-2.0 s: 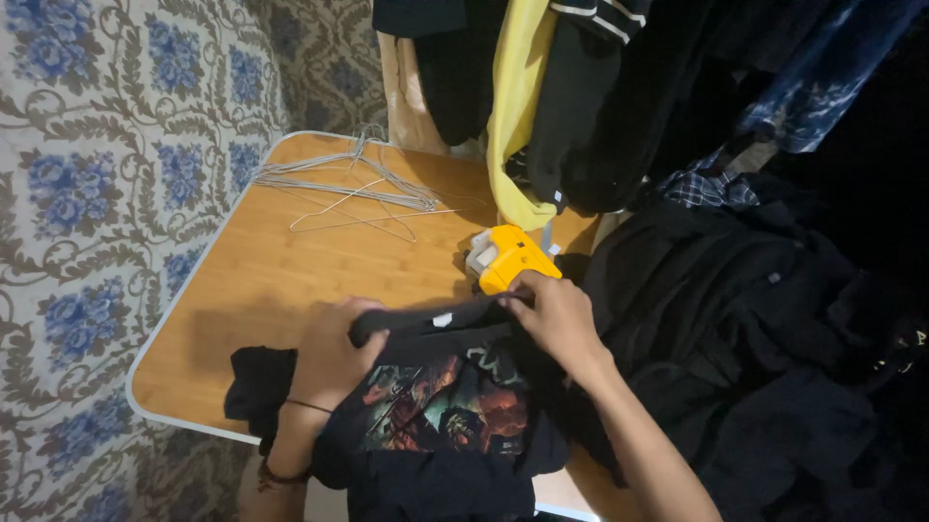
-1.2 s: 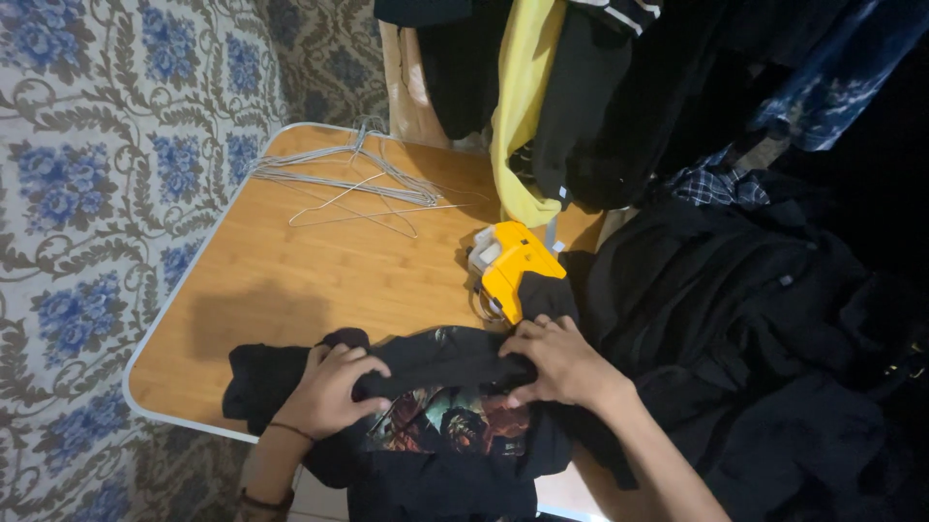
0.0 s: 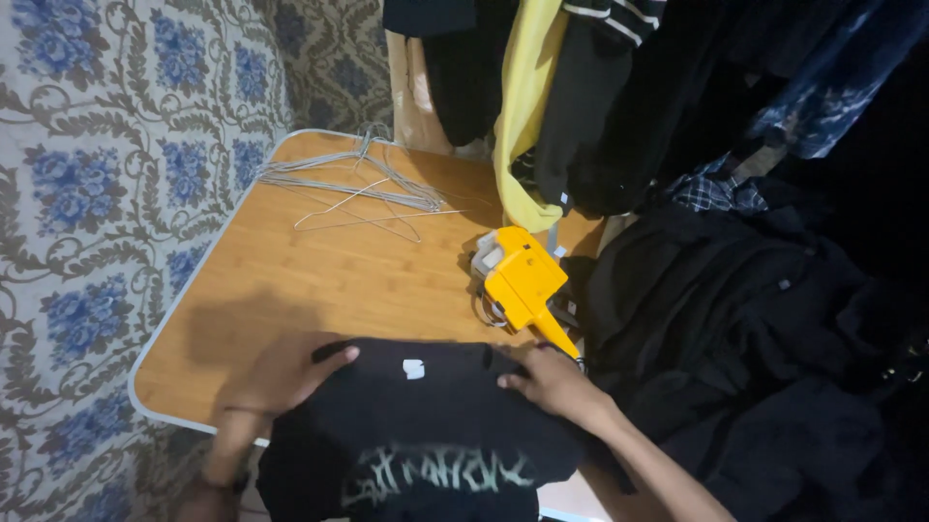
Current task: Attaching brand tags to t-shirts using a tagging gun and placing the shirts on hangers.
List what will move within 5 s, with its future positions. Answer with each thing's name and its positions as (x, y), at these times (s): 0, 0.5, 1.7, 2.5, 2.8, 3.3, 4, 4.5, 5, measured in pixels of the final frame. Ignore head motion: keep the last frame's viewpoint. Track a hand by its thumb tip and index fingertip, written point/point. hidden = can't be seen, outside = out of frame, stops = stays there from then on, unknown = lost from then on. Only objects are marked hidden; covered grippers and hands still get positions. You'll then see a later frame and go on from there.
black graphic t-shirt: (428, 457) (438, 428) (440, 417) stops
yellow tagging gun: (521, 277) (521, 277) (524, 273) (527, 265) (528, 228) (571, 211) (527, 310) (505, 352) (507, 355)
left hand: (352, 355)/(346, 347) (380, 324)/(369, 304) (386, 324)/(381, 310) (401, 329)/(405, 314) (427, 343)/(424, 317) (368, 322)/(365, 312) (412, 309)/(415, 277) (443, 345)/(438, 336) (440, 347)/(441, 350)
right hand: (502, 383)/(500, 354) (504, 334)/(519, 321) (543, 306)/(552, 300) (540, 313)/(561, 297) (554, 291)/(565, 267) (582, 277)/(579, 265) (574, 366)/(567, 341) (560, 390)/(545, 365) (559, 395)/(546, 368)

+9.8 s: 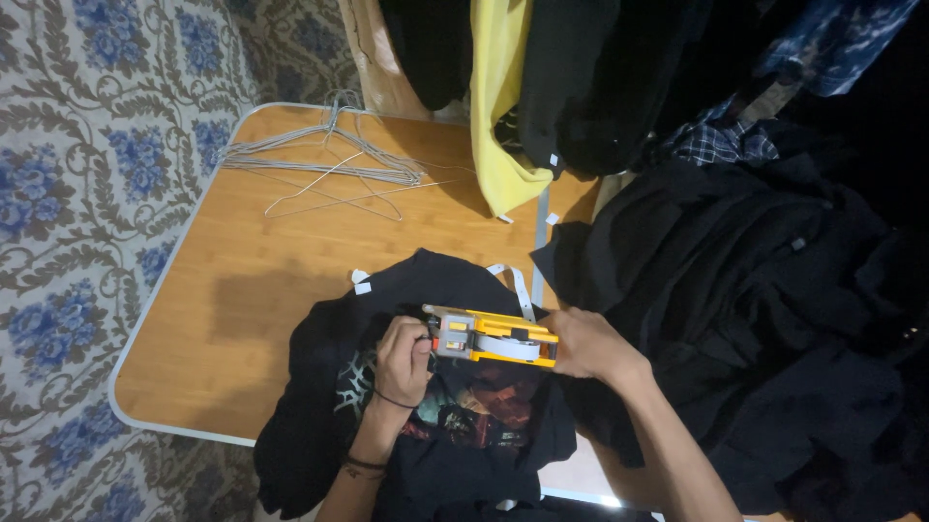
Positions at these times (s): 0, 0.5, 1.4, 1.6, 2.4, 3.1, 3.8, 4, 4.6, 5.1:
left hand: (428, 338)/(424, 334) (430, 338)/(426, 337) (428, 340)/(426, 331) (427, 340)/(425, 333) (430, 340)/(426, 329) (430, 342)/(429, 328) (442, 356)/(431, 333) (439, 354)/(430, 330) (362, 312)/(380, 294) (395, 313)/(427, 311)
right hand: (548, 359)/(549, 331) (546, 361)/(547, 332) (545, 361)/(547, 333) (542, 359)/(549, 333) (540, 359)/(547, 338) (543, 361)/(551, 343) (547, 359)/(552, 336) (542, 356)/(553, 334) (532, 367)/(539, 341) (521, 381)/(528, 352)

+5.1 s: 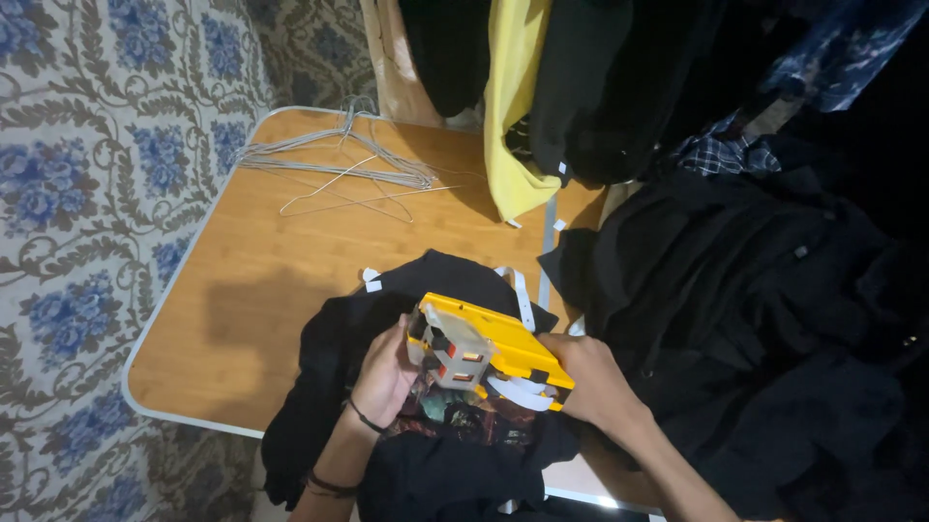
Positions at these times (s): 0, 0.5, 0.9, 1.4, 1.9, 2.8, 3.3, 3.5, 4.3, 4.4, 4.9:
black graphic t-shirt: (438, 405) (438, 405) (438, 405) (438, 405) (438, 405) (436, 398) (437, 398) (436, 398) (432, 393) stops
yellow tagging gun: (488, 352) (487, 353) (489, 347) (496, 293) (496, 294) (497, 293) (496, 294) (495, 293) (510, 240) (510, 234) (503, 241)
small white label: hidden hidden (384, 295) (372, 282) (368, 287) (369, 287) (371, 285) (371, 286) (372, 275) (368, 264) (363, 273)
left hand: (400, 317)/(431, 317) (403, 325)/(416, 308) (381, 307)/(372, 284) (371, 294)/(361, 276) (380, 299)/(357, 277) (365, 293)/(355, 282) (372, 295)/(363, 289) (370, 293)/(364, 283) (372, 277)/(363, 267) (368, 266)/(360, 255) (361, 268)/(362, 249)
right hand: (524, 386)/(531, 358) (526, 383)/(535, 352) (539, 375)/(541, 344) (539, 327)/(544, 309) (541, 327)/(543, 308) (544, 327)/(545, 311) (534, 328)/(542, 307) (541, 327)/(543, 306) (531, 289)/(550, 270) (525, 283)/(550, 265) (531, 285)/(550, 260)

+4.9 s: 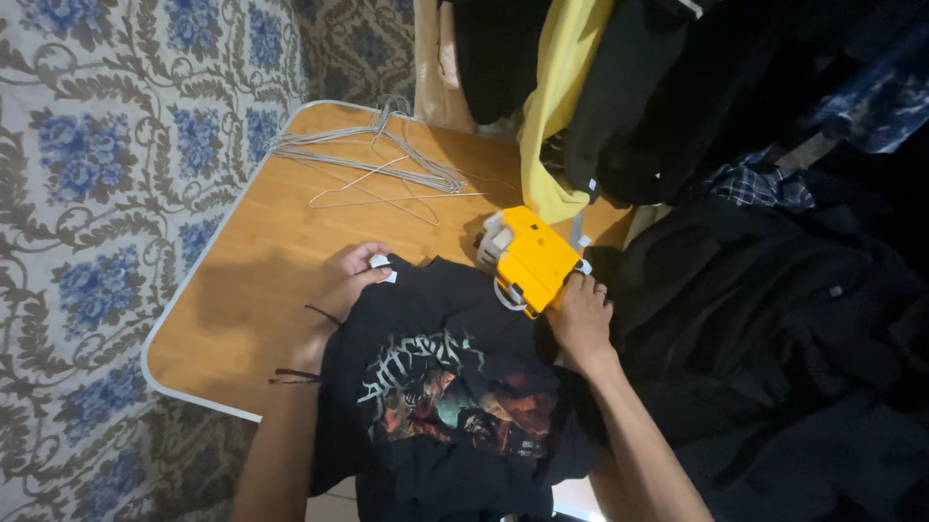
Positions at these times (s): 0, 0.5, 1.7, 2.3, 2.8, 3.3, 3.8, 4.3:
black graphic t-shirt: (450, 397) (452, 402) (446, 410) (446, 409) (454, 416) (445, 424) (447, 421) (442, 412)
yellow tagging gun: (531, 258) (530, 265) (534, 236) stops
small white label: (389, 277) (396, 297) (453, 322) (453, 321) (431, 333) (419, 320) (406, 307) (392, 292)
left hand: (388, 272)/(390, 252) (394, 295)/(397, 275) (442, 323)/(446, 298) (448, 324)/(449, 301) (427, 339)/(428, 312) (408, 334)/(409, 312) (396, 310)/(379, 296) (357, 303)/(349, 281)
right hand: (553, 304)/(574, 281) (554, 312)/(572, 283) (460, 327)/(461, 325) (461, 325)/(462, 320) (436, 340)/(437, 318) (422, 342)/(430, 330) (440, 353)/(467, 323) (456, 326)/(478, 300)

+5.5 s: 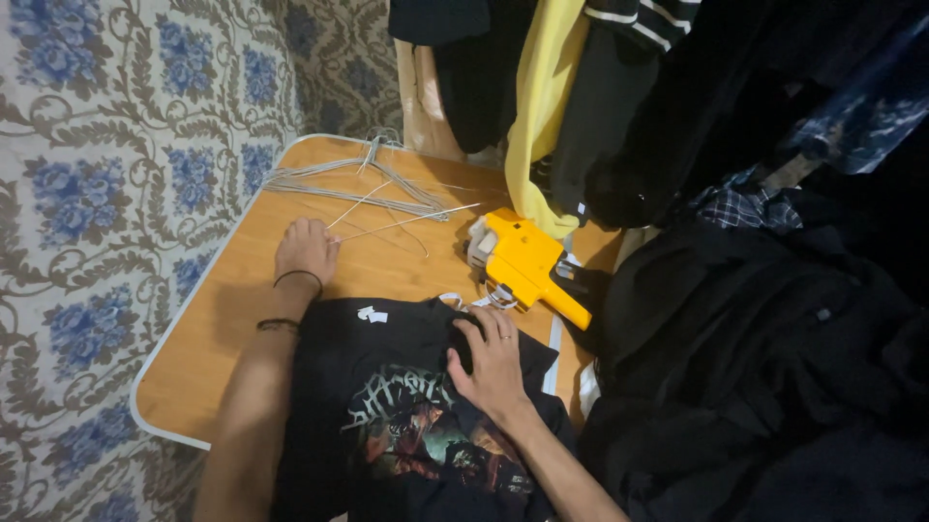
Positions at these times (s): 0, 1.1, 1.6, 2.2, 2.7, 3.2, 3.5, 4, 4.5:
black graphic t-shirt: (428, 432) (428, 432) (428, 432) (428, 432) (443, 429) (430, 443) (421, 450) stops
silver wire hanger: (389, 207) (384, 203) (414, 287) (484, 336) (495, 212) (441, 211) (438, 214) (446, 198) (424, 318)
left hand: (338, 240)/(324, 233) (304, 272)/(304, 276) (315, 322)/(305, 317) (350, 341)/(351, 327) (348, 303)/(322, 295) (356, 320)/(346, 311) (337, 340)/(330, 331) (331, 347)/(331, 341) (262, 322)/(258, 311)
right hand: (452, 353)/(460, 322) (455, 353)/(472, 313) (530, 286)/(488, 275) (486, 278)/(478, 309) (542, 197)/(515, 210) (496, 170)/(469, 187) (490, 178)/(468, 202) (500, 171)/(479, 192) (446, 276)/(440, 297)

